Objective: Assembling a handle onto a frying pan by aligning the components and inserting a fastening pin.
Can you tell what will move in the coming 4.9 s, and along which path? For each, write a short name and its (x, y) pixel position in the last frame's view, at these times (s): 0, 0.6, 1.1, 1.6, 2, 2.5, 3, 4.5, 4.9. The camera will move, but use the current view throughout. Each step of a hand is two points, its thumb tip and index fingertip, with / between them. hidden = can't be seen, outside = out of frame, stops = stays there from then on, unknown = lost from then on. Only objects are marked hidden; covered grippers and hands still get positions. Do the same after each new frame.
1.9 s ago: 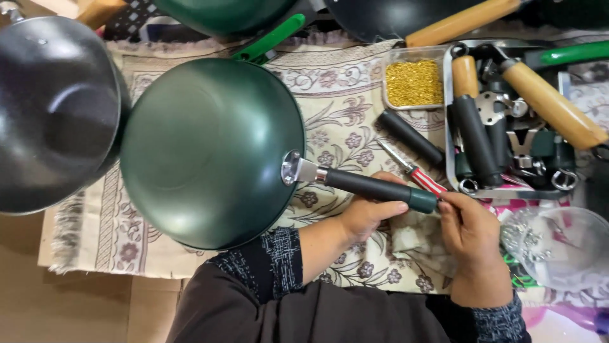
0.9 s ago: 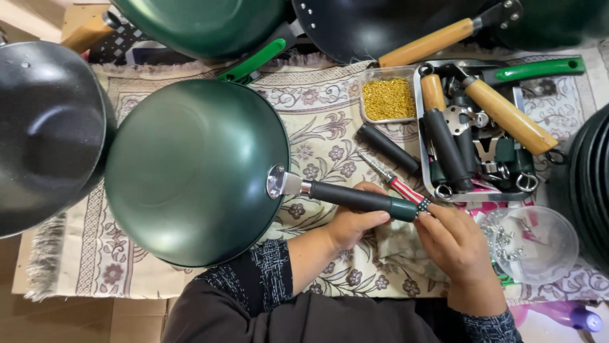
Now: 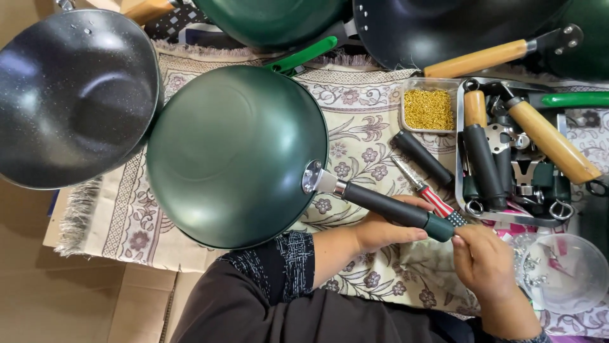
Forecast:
right hand: (459, 238)/(457, 231) (454, 241)/(453, 230) (453, 242)/(459, 218) (437, 252)/(448, 238) (452, 233)/(453, 222) (443, 237)/(448, 226) (457, 233)/(443, 237) (453, 233)/(445, 236) (444, 238)/(445, 227)

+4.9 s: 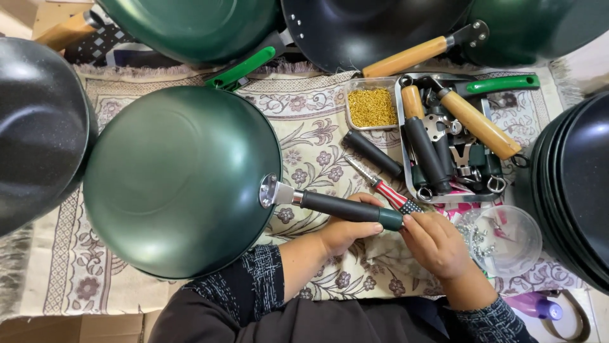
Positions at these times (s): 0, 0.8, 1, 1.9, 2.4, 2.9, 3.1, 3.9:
right hand: (403, 228)/(401, 218) (403, 228)/(403, 219) (405, 223)/(398, 227) (406, 210)/(399, 227) (401, 231)/(401, 221) (407, 222)/(397, 226) (409, 219)/(396, 230) (399, 169)/(398, 162)

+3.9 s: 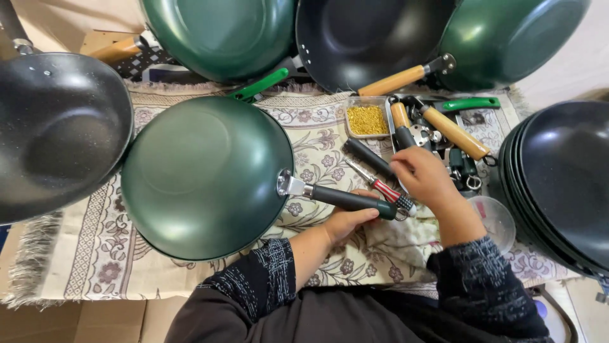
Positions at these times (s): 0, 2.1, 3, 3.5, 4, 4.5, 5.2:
green frying pan with black handle: (207, 177) (247, 168) (230, 192) (218, 190) (215, 189) (205, 186) (208, 186)
metal ring-headed fastening pin: (402, 213) hidden hidden (442, 199) (437, 199) (431, 212) (431, 212)
left hand: (382, 212)/(379, 196) (147, 100)/(112, 100) (204, 116)/(191, 108) (400, 208)/(406, 175) (422, 209)/(416, 189) (413, 196)/(402, 189) (379, 185)/(378, 185)
right hand: (394, 163)/(393, 158) (464, 245)/(475, 215) (428, 191)/(426, 188) (443, 213)/(449, 199) (434, 203)/(435, 191) (418, 167)/(417, 164) (366, 124)/(367, 118)

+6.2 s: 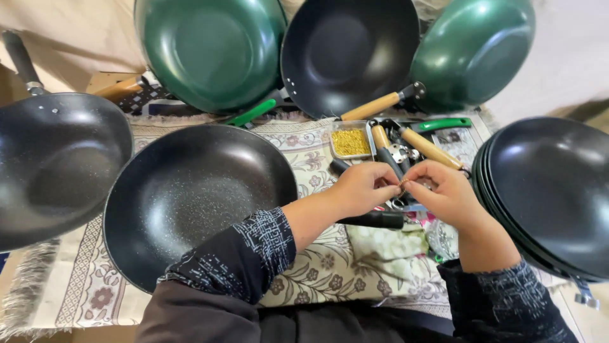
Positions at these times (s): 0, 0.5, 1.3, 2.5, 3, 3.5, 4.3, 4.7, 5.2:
small gold safety pin: (402, 184) (432, 223) (433, 233) (411, 224) (408, 219) (412, 227) (409, 229) stops
left hand: (397, 190)/(399, 184) (424, 227)/(425, 225) (409, 209)/(414, 208) (406, 209)/(412, 215) (403, 209)/(413, 215) (411, 215)/(414, 217) (406, 239)/(406, 235) (394, 239)/(400, 232) (395, 244)/(397, 242)
right hand: (409, 184)/(407, 178) (438, 226)/(439, 218) (439, 230)/(441, 223) (417, 228)/(426, 226) (414, 237)/(427, 231) (410, 237)/(416, 236) (411, 236)/(419, 224) (407, 235)/(414, 225) (406, 248)/(411, 240)

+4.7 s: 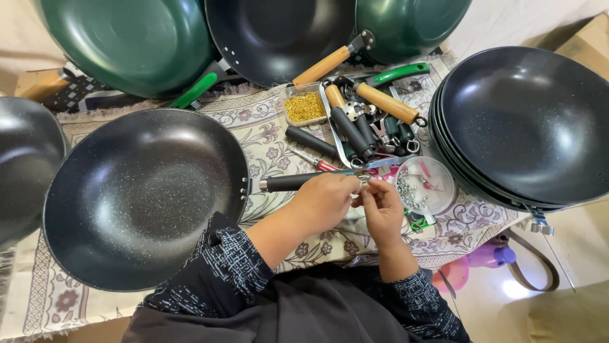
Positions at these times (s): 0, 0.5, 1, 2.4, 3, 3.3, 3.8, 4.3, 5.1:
small white paper tag: hidden hidden hidden hidden (358, 203) (356, 208) (342, 219) (337, 222) (331, 186)
left hand: (349, 197)/(353, 189) (348, 203)/(349, 200) (349, 194)/(345, 196) (347, 196)/(352, 194) (344, 207)/(348, 201) (344, 217)/(348, 211) (331, 220)/(336, 216) (324, 223)/(339, 213) (328, 192)/(331, 179)
right hand: (365, 193)/(371, 180) (361, 205)/(365, 195) (372, 189)/(372, 184) (364, 194)/(366, 198) (370, 200)/(370, 201) (364, 204)/(364, 204) (359, 195)/(348, 192) (352, 184)/(351, 186) (357, 183)/(357, 180)

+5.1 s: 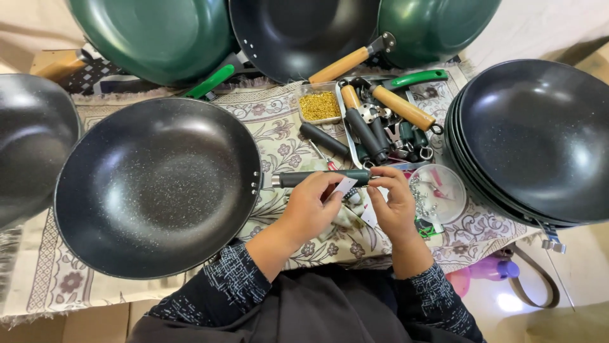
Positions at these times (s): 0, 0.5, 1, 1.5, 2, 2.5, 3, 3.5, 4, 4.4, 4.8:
small white paper tag: (344, 187) (356, 188) (356, 189) (358, 190) (356, 190) (357, 190) (357, 197) (359, 191) (370, 195) (366, 203) (368, 196)
left hand: (341, 193)/(345, 180) (354, 195)/(356, 179) (355, 196)/(356, 179) (357, 197)/(360, 183) (354, 196)/(355, 182) (356, 199)/(359, 182) (356, 190)/(364, 180) (365, 187)/(365, 185) (365, 187)/(365, 190) (359, 194)/(359, 195) (360, 191)/(357, 194)
right hand: (371, 185)/(370, 182) (367, 185)/(370, 183) (365, 185)/(369, 184) (367, 186)/(371, 187) (366, 186)/(372, 187) (365, 187)/(369, 187) (367, 187)/(370, 185) (373, 186)/(372, 184) (374, 190)/(374, 184) (383, 196)/(383, 189) (373, 195)/(375, 197)

